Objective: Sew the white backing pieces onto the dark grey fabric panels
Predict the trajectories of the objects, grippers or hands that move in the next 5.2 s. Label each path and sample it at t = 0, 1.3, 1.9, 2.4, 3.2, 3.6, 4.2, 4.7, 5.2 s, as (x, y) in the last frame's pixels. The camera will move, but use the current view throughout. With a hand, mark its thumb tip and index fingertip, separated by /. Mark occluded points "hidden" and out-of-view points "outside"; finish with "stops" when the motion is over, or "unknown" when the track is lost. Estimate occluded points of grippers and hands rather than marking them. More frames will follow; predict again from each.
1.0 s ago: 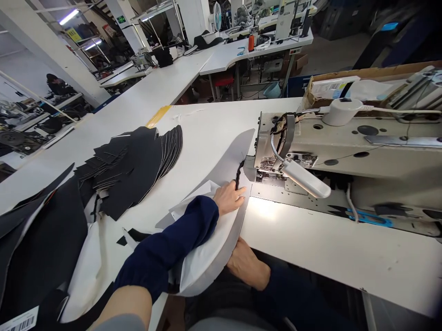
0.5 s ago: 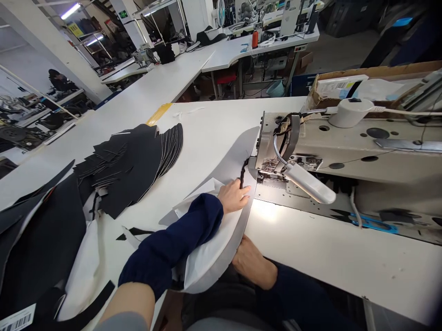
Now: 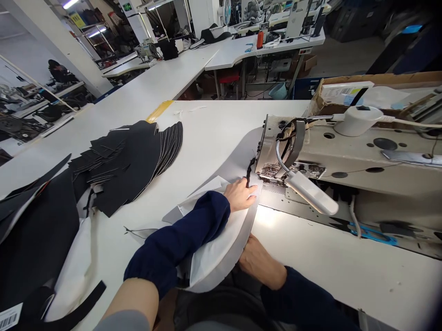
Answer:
grey fabric panel with white backing: (220, 216) (220, 205) (224, 191) (225, 190) (228, 176) (229, 176) (230, 168) (231, 168) (232, 164)
left hand: (255, 197)/(256, 187) (252, 218)/(258, 205) (250, 211)/(258, 203) (249, 226)/(259, 216) (252, 202)/(257, 199) (247, 217)/(256, 208) (250, 210)/(255, 205) (248, 208)/(257, 200) (248, 202)/(256, 200)
right hand: (238, 250)/(240, 260) (221, 268)/(216, 257) (222, 264)/(214, 253) (223, 267)/(214, 249) (211, 251)/(215, 229) (215, 247)/(219, 231) (225, 238)/(228, 220) (223, 242)/(230, 219) (228, 230)/(234, 211)

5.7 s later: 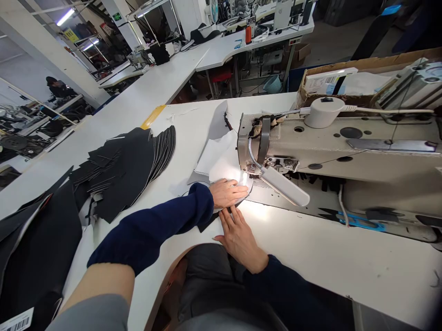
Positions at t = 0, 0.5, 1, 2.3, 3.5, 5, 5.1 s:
left hand: (236, 198)/(247, 195) (244, 189)/(248, 186) (237, 186)/(244, 192) (239, 192)/(246, 188) (246, 184)/(244, 184) (243, 187)/(248, 188) unknown
right hand: (213, 235)/(221, 211) (214, 226)/(224, 205) (223, 227)/(230, 206) (236, 217)/(239, 202) (230, 220)/(232, 206) (237, 211)/(230, 205) (237, 212)/(230, 205)

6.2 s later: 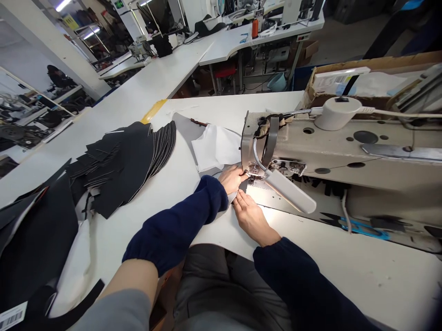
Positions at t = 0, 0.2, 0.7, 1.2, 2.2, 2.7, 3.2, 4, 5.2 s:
grey fabric panel with white backing: (215, 154) (216, 153) (213, 152) (211, 153) (173, 183) (156, 183) (156, 188) (182, 200) (173, 209)
blue thread snips: (363, 229) (363, 229) (363, 229) (363, 229) hidden hidden hidden hidden (371, 234)
left hand: (241, 180)/(247, 178) (240, 180)/(249, 177) (245, 180)/(247, 179) (242, 180)/(246, 181) (157, 203)/(169, 198) (120, 217)/(129, 206) (126, 225)/(132, 208) (193, 232)/(212, 222) (163, 244)/(169, 248)
right hand: (239, 207)/(233, 198) (240, 207)/(233, 198) (238, 208)/(231, 200) (241, 209)/(236, 207) (249, 206)/(246, 199) unknown

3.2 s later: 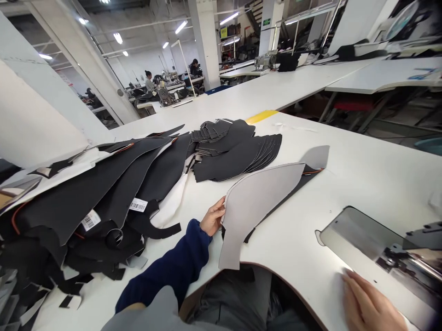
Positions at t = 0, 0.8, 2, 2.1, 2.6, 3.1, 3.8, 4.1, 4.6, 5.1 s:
grey fabric panel with white backing: (262, 198) (328, 245) (318, 248) (316, 246) (337, 251) (341, 251) (338, 251) (336, 253) (338, 246) (279, 220)
left hand: (227, 211)/(227, 197) (353, 302)/(388, 314) (295, 276)/(300, 285) (307, 293)/(313, 298) outside/(373, 330) outside outside outside (340, 287)/(357, 301) (258, 270)/(251, 221)
right hand: (343, 292)/(337, 274) (340, 308)/(321, 300) outside outside outside outside/(393, 326) outside outside outside/(368, 298) (297, 268)/(263, 238)

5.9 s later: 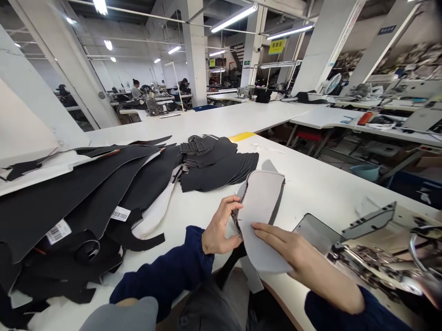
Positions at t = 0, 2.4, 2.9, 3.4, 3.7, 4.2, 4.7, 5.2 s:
grey fabric panel with white backing: (52, 198) (52, 198) (52, 198) (71, 177) (107, 197) (124, 215) (136, 162) (252, 209)
small curved dark grey fabric piece: hidden hidden hidden hidden (224, 166) (221, 166) (260, 230) (252, 267)
left hand: (245, 240)/(245, 208) outside (140, 170)/(138, 163) (101, 163)/(96, 166) (136, 191)/(136, 194) (119, 196)/(123, 193) (120, 127)/(114, 128) (257, 179)/(237, 179)

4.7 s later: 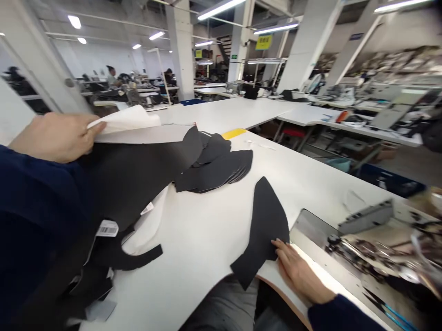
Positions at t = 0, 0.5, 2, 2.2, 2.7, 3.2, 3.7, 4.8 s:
grey fabric panel with white backing: (124, 165) (274, 219) (221, 170) (261, 200) (262, 247) (278, 252) (266, 253) (280, 271)
small curved dark grey fabric piece: (264, 230) (267, 275) (272, 245) (278, 255) (283, 269) (294, 253) (292, 258) hidden
left hand: (104, 125)/(94, 124) (264, 181)/(241, 180) (204, 98)/(209, 126) (293, 218)/(276, 231) (295, 247)/(296, 225) (289, 228)/(292, 221) (284, 239)/(285, 226) (307, 267)/(312, 254)
right hand: (278, 258)/(271, 251) (281, 242)/(273, 228) (278, 256)/(276, 240) (266, 274)/(276, 256) (274, 309)/(267, 277) (274, 296)/(272, 274) (271, 299)/(271, 275) (290, 304)/(277, 298)

